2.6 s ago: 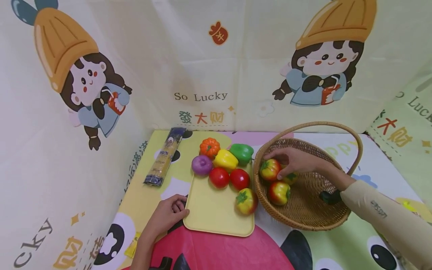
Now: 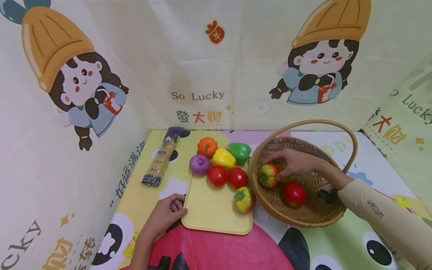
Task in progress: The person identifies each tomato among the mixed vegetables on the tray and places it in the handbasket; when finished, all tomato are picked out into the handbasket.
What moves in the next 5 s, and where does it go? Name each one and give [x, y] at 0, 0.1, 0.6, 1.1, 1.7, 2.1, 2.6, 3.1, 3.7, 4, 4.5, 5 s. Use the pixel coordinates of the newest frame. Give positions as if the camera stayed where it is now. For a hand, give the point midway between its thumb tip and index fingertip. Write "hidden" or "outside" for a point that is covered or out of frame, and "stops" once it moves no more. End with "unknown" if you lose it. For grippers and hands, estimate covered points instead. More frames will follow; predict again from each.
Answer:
yellow-red tomato with green calyx: [268, 175] [268, 176] [270, 180] [271, 180] [272, 182] stops
right hand: [270, 173] [270, 173] [272, 177] [273, 178] [274, 178] [276, 178] [278, 177] [286, 173] [266, 222] [246, 233] [247, 220] [247, 210]

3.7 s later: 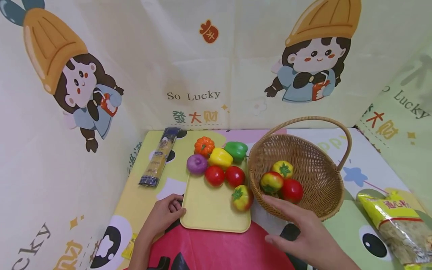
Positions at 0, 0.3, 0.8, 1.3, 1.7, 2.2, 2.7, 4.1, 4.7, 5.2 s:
yellow-red tomato with green calyx: [242, 198] [242, 198] [242, 198] [242, 198] [238, 198] [236, 198] [234, 199] [262, 193] [277, 167] [278, 153]
right hand: [263, 218] [244, 230] [245, 217] [245, 208] [242, 203] [237, 200] [235, 201] [264, 194] [280, 166] [282, 151]

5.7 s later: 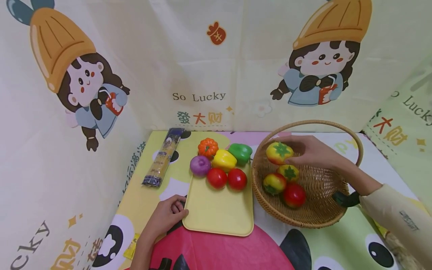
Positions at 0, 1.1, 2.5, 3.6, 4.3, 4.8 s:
yellow-red tomato with green calyx: [279, 153] [273, 161] [270, 163] stops
right hand: [282, 153] [274, 161] [271, 163] [282, 154] [252, 198] [229, 197]

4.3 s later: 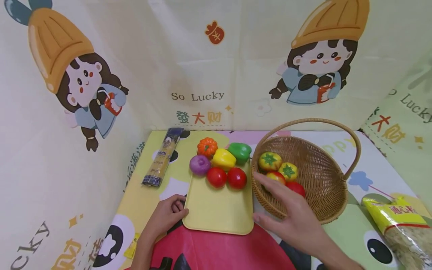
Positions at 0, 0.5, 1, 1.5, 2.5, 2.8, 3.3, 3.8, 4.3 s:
red tomato: [236, 178] [236, 178] [236, 178] [236, 178] [235, 177] [234, 178] [233, 182] [231, 185] [229, 193]
right hand: [252, 196] [229, 196] [232, 188] [235, 179] [237, 175] [235, 178] [234, 183] [232, 186] [227, 193]

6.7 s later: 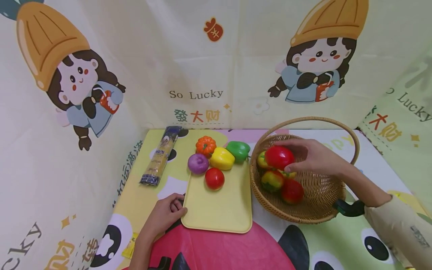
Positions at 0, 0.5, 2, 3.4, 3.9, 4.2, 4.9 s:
red tomato: [279, 157] [276, 156] [265, 163] stops
right hand: [281, 158] [277, 157] [265, 165] [267, 165] [273, 158] [280, 159] [242, 194]

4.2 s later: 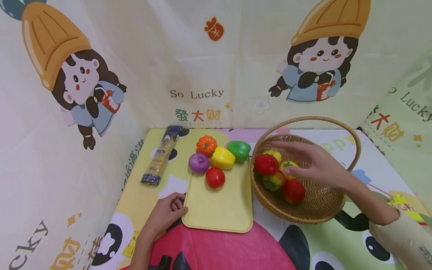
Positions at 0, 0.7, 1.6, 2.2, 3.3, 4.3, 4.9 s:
red tomato: [215, 178] [215, 178] [215, 178] [215, 177] [214, 178] [221, 194] [248, 198]
right hand: [280, 159] [242, 194] [218, 179] [215, 178] [213, 178] [221, 194] [251, 199]

